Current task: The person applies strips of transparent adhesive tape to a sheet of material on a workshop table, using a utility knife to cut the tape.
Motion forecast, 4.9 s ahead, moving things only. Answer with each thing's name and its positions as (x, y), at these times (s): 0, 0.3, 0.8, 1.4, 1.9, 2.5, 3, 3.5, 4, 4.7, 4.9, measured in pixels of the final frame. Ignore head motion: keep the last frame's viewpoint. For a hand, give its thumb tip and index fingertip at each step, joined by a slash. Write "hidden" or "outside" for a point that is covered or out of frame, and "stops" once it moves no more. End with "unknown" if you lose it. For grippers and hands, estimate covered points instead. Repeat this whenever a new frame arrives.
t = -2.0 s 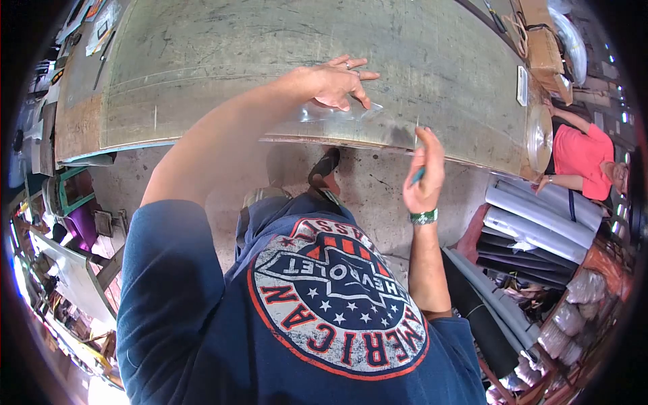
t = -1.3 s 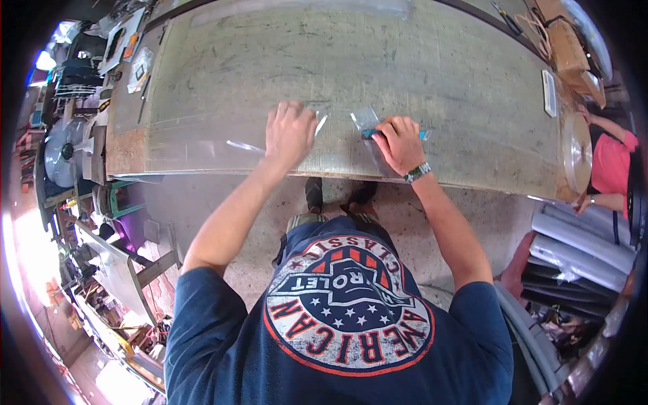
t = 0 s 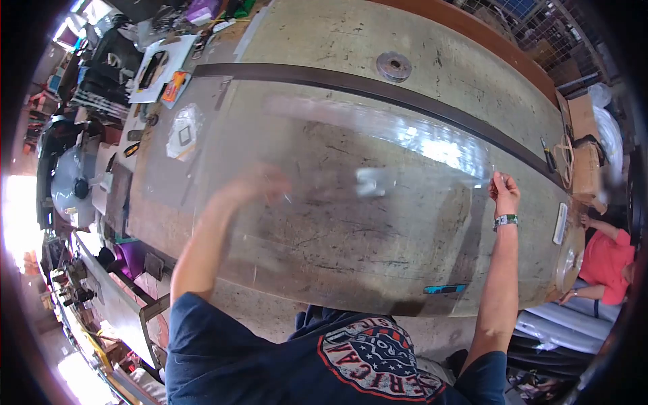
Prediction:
blue utility knife: (446, 289) (446, 289) (446, 289) (446, 289) (454, 269) (483, 257) stops
clear plastic strip: (380, 182) (374, 129) (388, 134) (388, 115) stops
clear plastic strip: hidden hidden hidden (453, 305) (433, 289) (448, 340) (350, 331) (263, 278) (270, 274) (272, 275) (284, 287)
left hand: (286, 186)/(283, 185) (274, 99)/(270, 99) (275, 95)/(267, 89) (341, 249)/(341, 250) (437, 316)/(445, 307) (444, 342)/(441, 333) (301, 327)/(298, 318) (201, 253)/(197, 251) (197, 244)/(189, 240) stops
right hand: (494, 172)/(492, 176) (491, 156)/(490, 160) (493, 162)/(492, 164) (474, 285)/(479, 278) (469, 283)/(472, 276) (448, 347)/(445, 342) (408, 336)/(406, 328) (371, 293)/(374, 293) (377, 290)/(380, 290) (381, 292)/(384, 292) (387, 304)/(391, 300)

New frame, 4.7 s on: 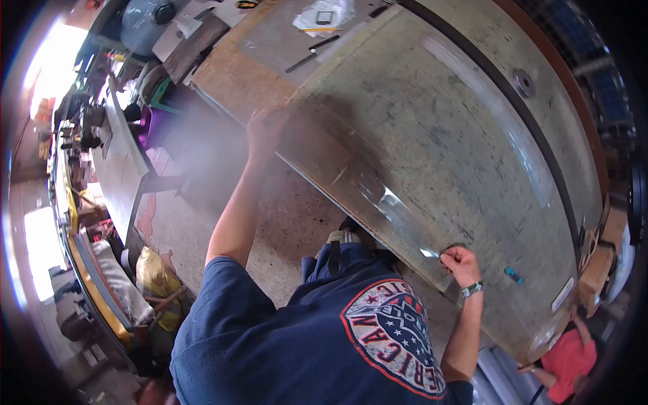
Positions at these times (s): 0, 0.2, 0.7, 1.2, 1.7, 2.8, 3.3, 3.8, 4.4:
clear plastic strip: (362, 184) (372, 201) (392, 214) (366, 200) (397, 222) (408, 224) (382, 205) (392, 210) (424, 235)
left hand: (284, 116)/(278, 107) (281, 114)/(278, 106) (282, 112)/(279, 105) (286, 114)/(282, 106) (282, 111)/(278, 103) (280, 109)/(276, 102) (286, 115)/(280, 108) (281, 113)/(275, 106) (435, 220)/(442, 201)
right hand: (442, 256)/(443, 257) (447, 268)/(449, 267) (432, 287)/(452, 268) (413, 266)/(418, 263) (463, 287)/(464, 285) (469, 282)/(478, 288) stops

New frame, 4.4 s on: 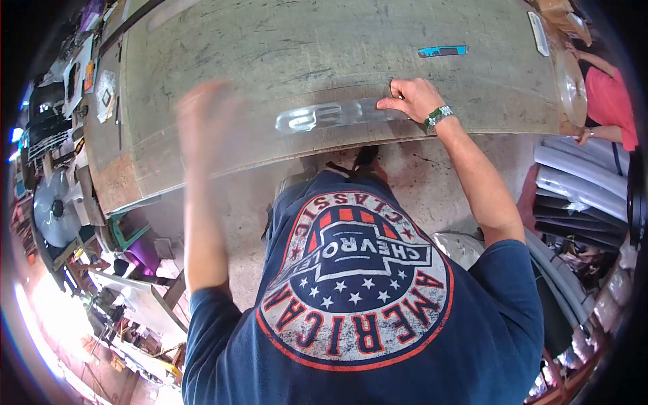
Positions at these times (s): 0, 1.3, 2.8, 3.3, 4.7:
blue utility knife: (442, 51) (450, 45) (389, 134) (397, 165) (412, 88)
clear plastic strip: (268, 124) (349, 111) (222, 139) (222, 145) (319, 62)
left hand: (230, 112)/(217, 95) (357, 114)/(374, 102) (352, 109)/(371, 97) (351, 109)/(372, 97) (329, 70)/(317, 63)
right hand: (378, 106)/(405, 99) (456, 53)/(461, 51) (371, 113)/(371, 110) (379, 143)/(380, 139) (338, 64)/(339, 57)

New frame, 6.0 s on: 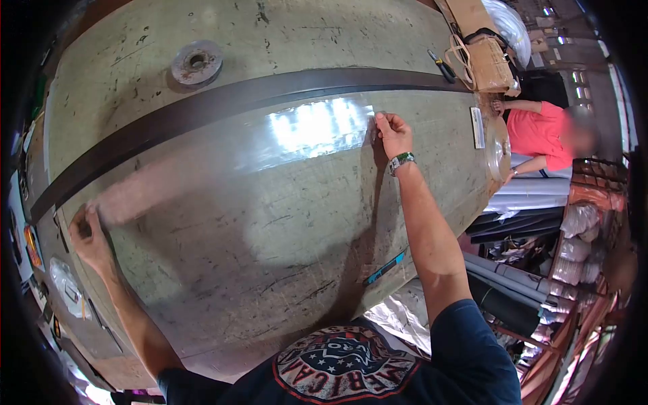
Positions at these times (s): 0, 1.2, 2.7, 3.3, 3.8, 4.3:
blue utility knife: (385, 268) (385, 268) (377, 267) (413, 216) stops
clear plastic strip: (238, 154) (214, 135) stops
long clear plastic strip: (385, 276) (385, 276) (382, 276) (387, 308) (412, 318) (416, 293)
left hand: (90, 209)/(86, 211) (213, 353)/(215, 307) (374, 282)/(374, 273) (389, 307)/(389, 305) (379, 374)/(368, 375) (440, 311)/(439, 288)
right hand: (378, 115)/(375, 121) (270, 361)/(255, 340) (395, 266)/(394, 260) (397, 301)/(387, 273) (442, 302)/(440, 296) (437, 290)/(432, 288)

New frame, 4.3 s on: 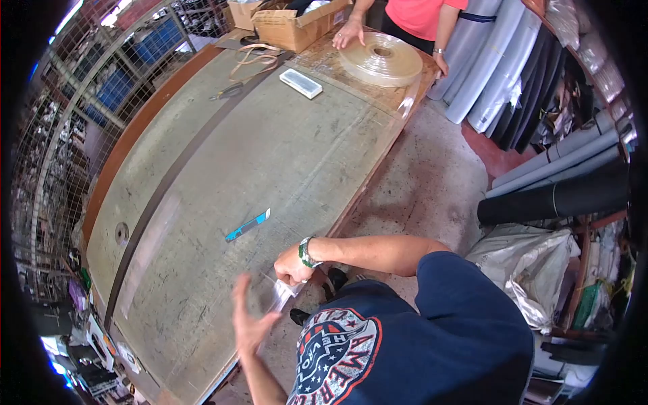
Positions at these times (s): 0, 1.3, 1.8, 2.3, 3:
long clear plastic strip: (280, 296) (198, 376) (196, 371) (184, 385) (187, 383)
left hand: (278, 309)/(246, 282) (186, 399)/(186, 398) (195, 375)/(192, 362) (181, 401)/(183, 400) (177, 399)/(176, 399)
right hand: (297, 283)/(294, 283) (214, 346)/(217, 344) (193, 367)/(198, 364) (195, 361)/(199, 358) (203, 359)/(206, 356)

